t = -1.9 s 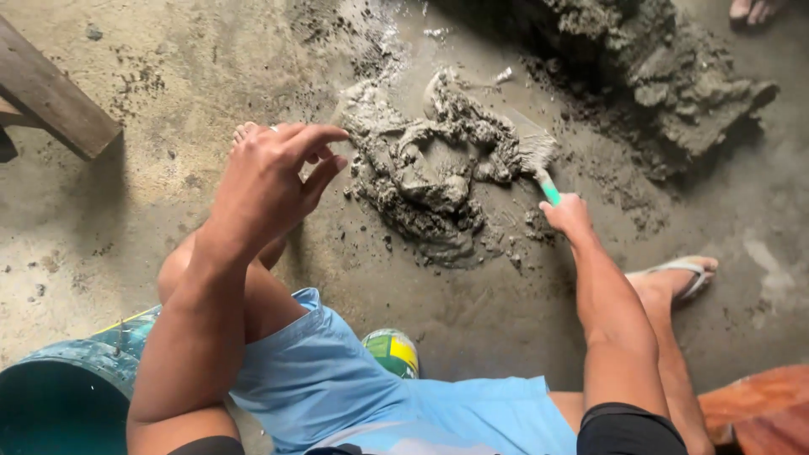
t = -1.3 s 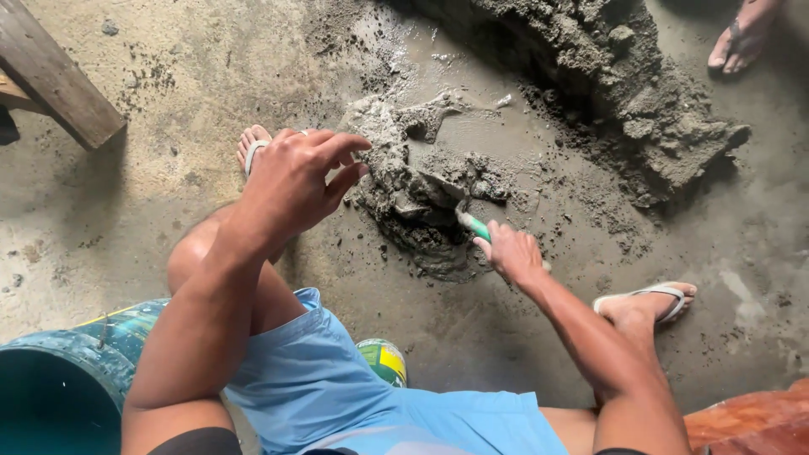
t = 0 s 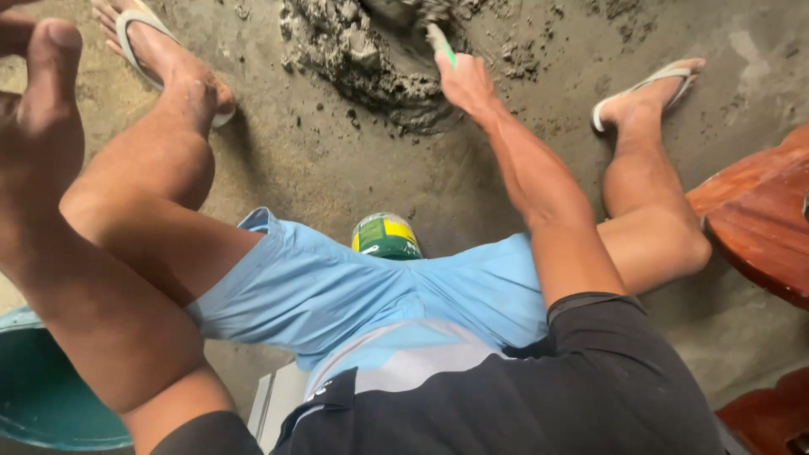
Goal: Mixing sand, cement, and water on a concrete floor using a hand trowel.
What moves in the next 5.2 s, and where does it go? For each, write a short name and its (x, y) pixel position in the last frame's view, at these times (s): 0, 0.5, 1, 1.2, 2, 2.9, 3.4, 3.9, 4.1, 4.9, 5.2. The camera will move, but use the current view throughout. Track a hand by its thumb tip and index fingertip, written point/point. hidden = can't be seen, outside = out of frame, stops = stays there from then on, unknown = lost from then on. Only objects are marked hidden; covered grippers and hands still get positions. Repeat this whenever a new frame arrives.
hand trowel with green handle: (434, 30) (372, 82) (483, 114) (443, 50) (366, 31) (390, 17) (415, 104) (505, 69) (446, 55) (489, 48) outside
left hand: (55, 24)/(39, 13) (79, 10)/outside (102, 24)/outside (87, 25)/outside (67, 36)/outside (47, 27)/outside (135, 88)/(129, 58) (100, 90)/(84, 49) (97, 84)/(81, 42) (101, 91)/(75, 26) (104, 68)/(95, 9)
right hand: (445, 60)/(452, 83) (398, 113)/(410, 130) (475, 137)/(469, 168) (440, 77)/(432, 119) (374, 49)/(395, 85) (418, 42)/(436, 49) (434, 130)/(454, 139) (502, 100)/(512, 125) (447, 89)/(453, 115) (506, 85)/(523, 93) outside

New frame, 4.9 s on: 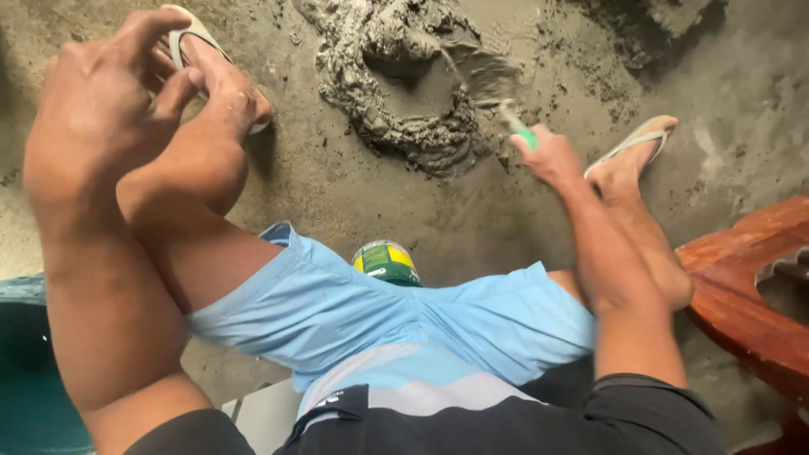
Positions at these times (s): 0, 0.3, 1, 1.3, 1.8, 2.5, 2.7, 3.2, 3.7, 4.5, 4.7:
hand trowel with green handle: (502, 104) (540, 23) (432, 42) (455, 109) (435, 100) (428, 91) (386, 76) (536, 104) (450, 85) (432, 125) (505, 114)
left hand: (188, 79)/(185, 21) (199, 60)/(206, 11) (213, 65)/(220, 14) (219, 76)/(224, 33) (215, 84)/(224, 40) (225, 81)/(223, 33) (231, 81)/(226, 32) (228, 104)/(228, 54) (220, 120)/(221, 76) (214, 116)/(202, 64) (207, 114)/(197, 64)
right hand: (514, 136)/(525, 146) (557, 66)/(563, 57) (467, 48)/(477, 51) (491, 131)/(498, 128) (431, 114)/(435, 143) (407, 123)/(407, 138) (375, 132)/(386, 127) (521, 155)/(533, 151) (449, 129)/(466, 130) (443, 155)/(454, 169) (506, 144)/(518, 160)

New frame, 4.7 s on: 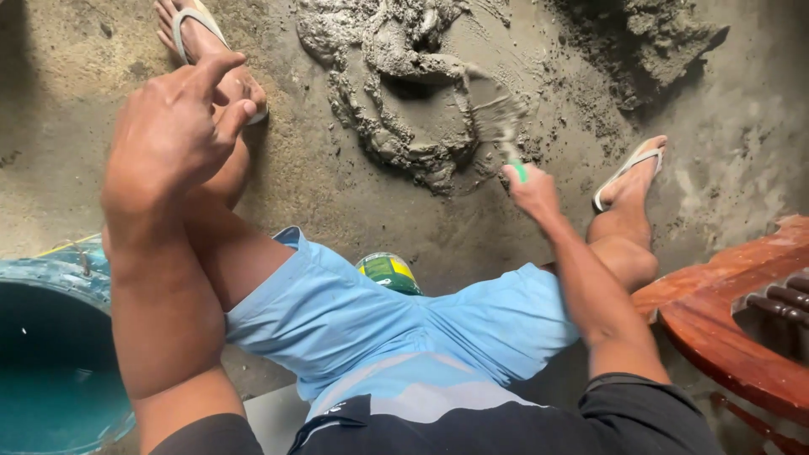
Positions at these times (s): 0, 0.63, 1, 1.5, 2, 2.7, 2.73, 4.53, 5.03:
hand trowel with green handle: (504, 136) outside (433, 57) (462, 130) (415, 174) (432, 181) (434, 181) (493, 137) (508, 128)
left hand: (242, 108)/(237, 61) (251, 90)/(241, 39) (258, 89)/(253, 36) (106, 112)/(95, 87) (31, 382)/(13, 373) (90, 324)/(78, 321) (88, 326)/(77, 323) (161, 86)/(126, 56) unknown
right hand: (505, 164)/(515, 180) (493, 37)/(498, 40) (465, 55)/(476, 66) (477, 167)/(494, 169) (436, 199)/(449, 201) (456, 204)/(473, 213) (456, 202)/(474, 212) (492, 184)/(485, 167) (506, 183)/(497, 165)

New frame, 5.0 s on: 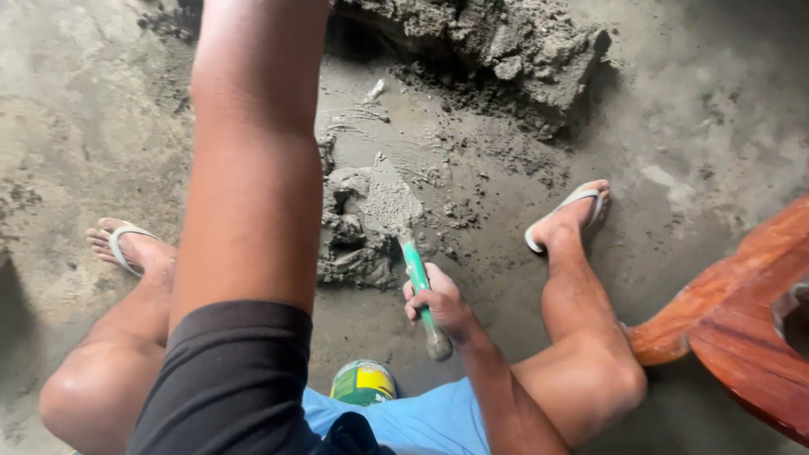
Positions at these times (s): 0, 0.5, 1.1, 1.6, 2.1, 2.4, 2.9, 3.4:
hand trowel with green handle: (403, 230) (387, 164) (212, 204) (332, 210) (280, 269) (332, 207) (376, 202) (358, 230)
right hand: (410, 297)/(407, 269) (388, 213)/(400, 211) (213, 222)/(221, 245) (339, 227)/(327, 250) (295, 291)/(311, 306) (326, 233)/(329, 251) (393, 210)/(384, 239) (368, 237)/(374, 267)

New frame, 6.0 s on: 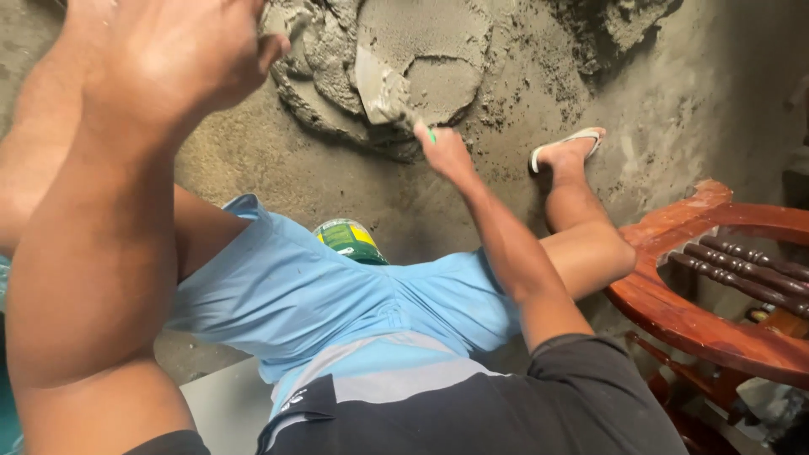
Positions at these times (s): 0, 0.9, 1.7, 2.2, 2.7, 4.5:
hand trowel with green handle: (399, 106) (507, 115) (529, 37) (499, 66) outside outside
left hand: (267, 33)/(225, 17) (305, 33)/outside (299, 31)/outside (287, 18)/outside outside (283, 7)/outside
right hand: (417, 121)/(427, 151) (496, 137)/(489, 157) (525, 61)/(524, 82) (513, 85)/(536, 91) (495, 8)/(497, 8) outside

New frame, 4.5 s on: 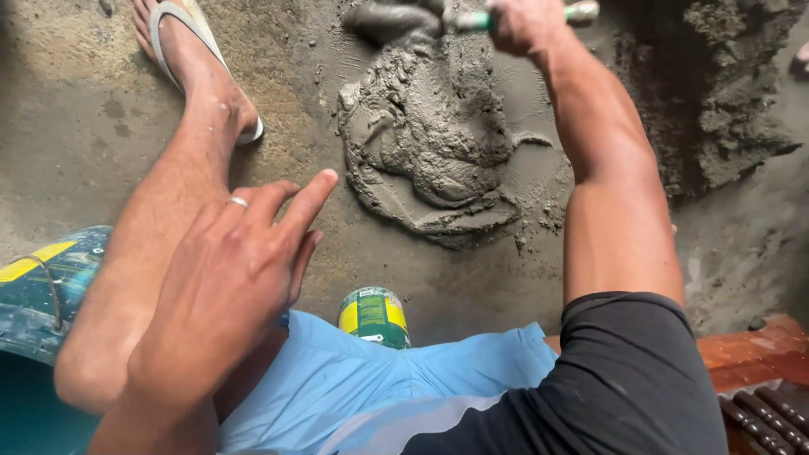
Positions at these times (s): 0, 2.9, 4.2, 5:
hand trowel with green handle: (450, 21) (421, 251) (390, 178) (428, 164)
right hand: (512, 26)/(528, 44) (414, 288)/(421, 290) (370, 213)/(376, 221) (382, 176)/(383, 185)

